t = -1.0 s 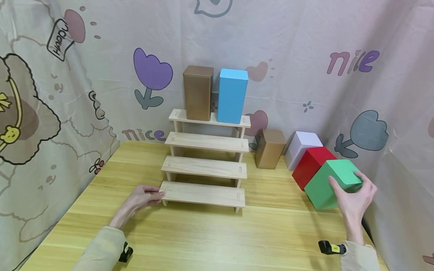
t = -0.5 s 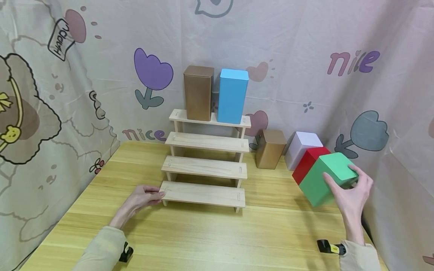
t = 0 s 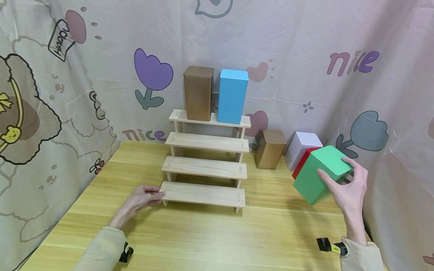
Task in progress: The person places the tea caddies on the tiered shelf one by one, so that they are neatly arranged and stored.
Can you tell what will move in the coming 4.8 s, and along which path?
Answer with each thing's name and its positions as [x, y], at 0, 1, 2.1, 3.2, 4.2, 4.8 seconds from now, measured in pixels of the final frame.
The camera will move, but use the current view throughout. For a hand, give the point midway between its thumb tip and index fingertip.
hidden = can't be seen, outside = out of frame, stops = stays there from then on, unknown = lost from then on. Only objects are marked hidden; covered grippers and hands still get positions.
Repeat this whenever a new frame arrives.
green tea caddy: [321, 175] [295, 155] [261, 135] [226, 129] [207, 127] [203, 125]
right hand: [331, 165] [305, 143] [266, 119] [227, 113] [207, 110] [202, 109]

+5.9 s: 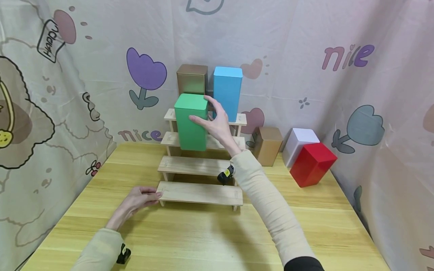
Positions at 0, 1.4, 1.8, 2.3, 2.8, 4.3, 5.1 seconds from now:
right hand: [192, 105] [190, 104] [190, 104] [190, 104] [190, 104] [216, 115] [257, 125]

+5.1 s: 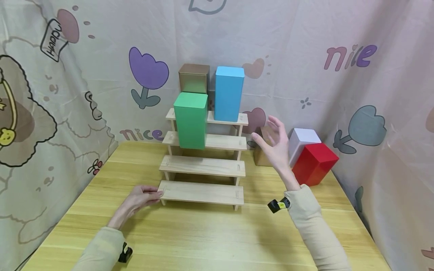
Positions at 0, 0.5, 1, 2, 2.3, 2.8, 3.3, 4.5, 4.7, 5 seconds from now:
right hand: [258, 125] [286, 133] [307, 141] [320, 157] [320, 158] [320, 159] [320, 160] [322, 157] stops

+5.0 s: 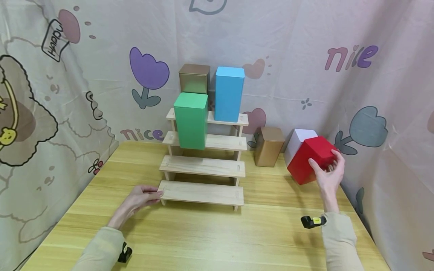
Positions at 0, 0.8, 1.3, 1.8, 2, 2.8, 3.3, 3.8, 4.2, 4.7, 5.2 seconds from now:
red tea caddy: [311, 160] [303, 149] [295, 140] [285, 130] [280, 126] [251, 123] [236, 124] [229, 125] stops
right hand: [322, 154] [315, 143] [305, 133] [295, 121] [289, 116] [259, 111] [242, 111] [234, 112] stops

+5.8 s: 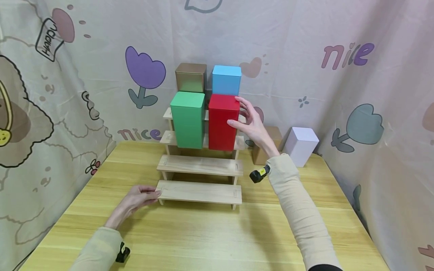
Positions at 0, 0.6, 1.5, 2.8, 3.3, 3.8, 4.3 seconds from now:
right hand: [229, 109] [229, 108] [229, 108] [238, 109] [252, 117] [263, 127] [267, 134]

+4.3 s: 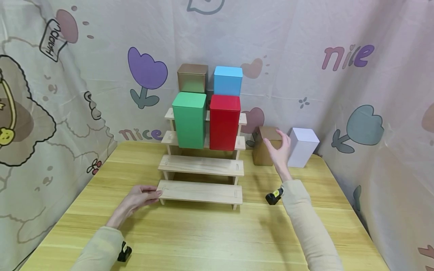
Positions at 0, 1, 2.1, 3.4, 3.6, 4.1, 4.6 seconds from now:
right hand: [268, 135] [266, 139] [265, 144] [265, 144] [266, 143] [272, 137] [274, 133]

